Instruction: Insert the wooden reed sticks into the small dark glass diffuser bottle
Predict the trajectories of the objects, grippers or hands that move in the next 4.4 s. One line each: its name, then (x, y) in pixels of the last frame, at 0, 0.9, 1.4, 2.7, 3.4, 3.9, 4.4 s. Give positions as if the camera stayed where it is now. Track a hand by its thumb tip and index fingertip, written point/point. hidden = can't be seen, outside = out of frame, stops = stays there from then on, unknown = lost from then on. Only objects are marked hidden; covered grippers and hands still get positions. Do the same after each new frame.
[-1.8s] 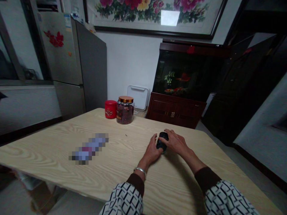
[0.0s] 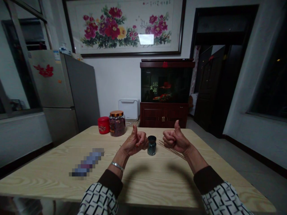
round dark bottle cap: (152, 139) (150, 138) (150, 138) (161, 162) stops
wooden reed stick: hidden hidden hidden hidden (177, 141) (163, 122) (158, 127)
left hand: (134, 123)/(139, 142) (155, 148)/(152, 142) (155, 148)/(153, 146) (155, 149)/(152, 143) stops
right hand: (176, 120)/(173, 138) (150, 144)/(146, 132) (146, 142)/(148, 132) (176, 147)/(176, 149) (175, 141)/(174, 142) (160, 126)/(160, 125) (156, 131)/(156, 131)

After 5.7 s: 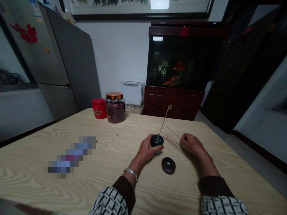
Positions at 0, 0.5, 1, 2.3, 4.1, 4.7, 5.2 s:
wooden reed stick: (183, 142) (190, 121) (181, 119) (172, 121) stops
wooden reed stick: hidden hidden hidden (192, 128) (169, 119) stops
wooden reed stick: hidden hidden hidden hidden (183, 155) (194, 124) (188, 122)
right hand: (183, 139)/(182, 141) (190, 122)/(192, 121) (175, 123)/(176, 121) (191, 127)/(191, 127) (179, 149)/(180, 151) (196, 123)/(198, 124) (186, 122)/(188, 123)

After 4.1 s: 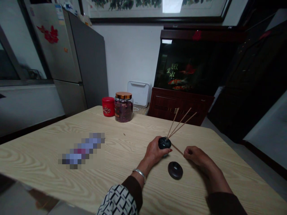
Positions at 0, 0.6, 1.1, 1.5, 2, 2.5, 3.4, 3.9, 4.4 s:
wooden reed stick: (191, 161) (206, 130) (199, 127) (179, 124) (179, 123) hidden hidden hidden hidden
wooden reed stick: hidden hidden hidden hidden (190, 163) (195, 147) (195, 127) (183, 126) (183, 126)
wooden reed stick: hidden hidden hidden hidden hidden (192, 166) (192, 166) (193, 165) (191, 154)
right hand: (187, 154)/(188, 156) (209, 130)/(211, 130) (198, 127)/(200, 129) (177, 130)/(177, 131) (187, 158)/(186, 157) (197, 141)/(197, 141) (186, 132)/(186, 129) (185, 153)/(186, 154) (190, 150)/(191, 153)

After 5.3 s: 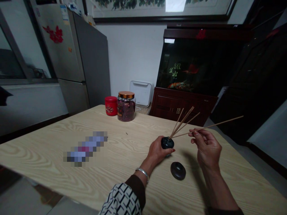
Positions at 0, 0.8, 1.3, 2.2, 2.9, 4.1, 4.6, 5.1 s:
small dark glass diffuser bottle: (167, 145) (167, 144) (167, 145) (165, 132) hidden (172, 138) (172, 138) (167, 130)
wooden reed stick: (208, 127) (193, 122) hidden hidden hidden hidden hidden hidden
left hand: (174, 151)/(167, 139) (175, 151)/(167, 139) (174, 151)/(167, 139) (157, 143)/(158, 139) (187, 128)/(188, 145) (175, 153)/(166, 108) (166, 141)/(166, 135) unknown
right hand: (194, 131)/(195, 131) (183, 129)/(183, 128) (172, 141)/(173, 138) (164, 133)/(168, 128) (236, 132)/(216, 152) (227, 143)/(213, 113) (191, 149)/(184, 142) (167, 133)/(169, 125)

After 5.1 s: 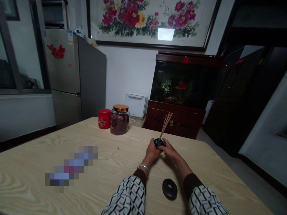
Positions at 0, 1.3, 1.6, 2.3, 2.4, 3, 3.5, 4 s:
small dark glass diffuser bottle: (159, 144) (155, 160) stops
round dark bottle cap: (170, 189) (170, 189) (168, 188) (159, 148) (160, 149) (158, 148) (160, 151) (158, 151)
right hand: (159, 147)/(161, 139) (181, 169)/(182, 168) (168, 196)/(162, 179) (159, 151)/(164, 147) (159, 152)/(161, 144) (153, 147)/(160, 143) (157, 145)/(160, 134) (159, 157)/(155, 144)

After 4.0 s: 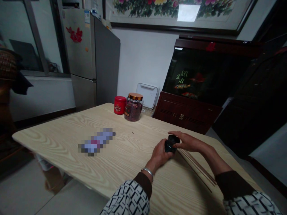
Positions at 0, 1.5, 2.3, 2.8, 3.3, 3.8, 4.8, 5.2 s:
small dark glass diffuser bottle: (170, 147) (182, 161) (182, 161) (182, 161) (182, 161) (172, 148) stops
round dark bottle cap: (174, 139) (187, 148) (187, 148) (187, 148) (187, 148) (176, 139) (172, 137) (175, 137)
left hand: (173, 155)/(170, 142) (180, 182)/(172, 194) unknown
right hand: (174, 145)/(170, 133) (190, 184)/(190, 199) unknown

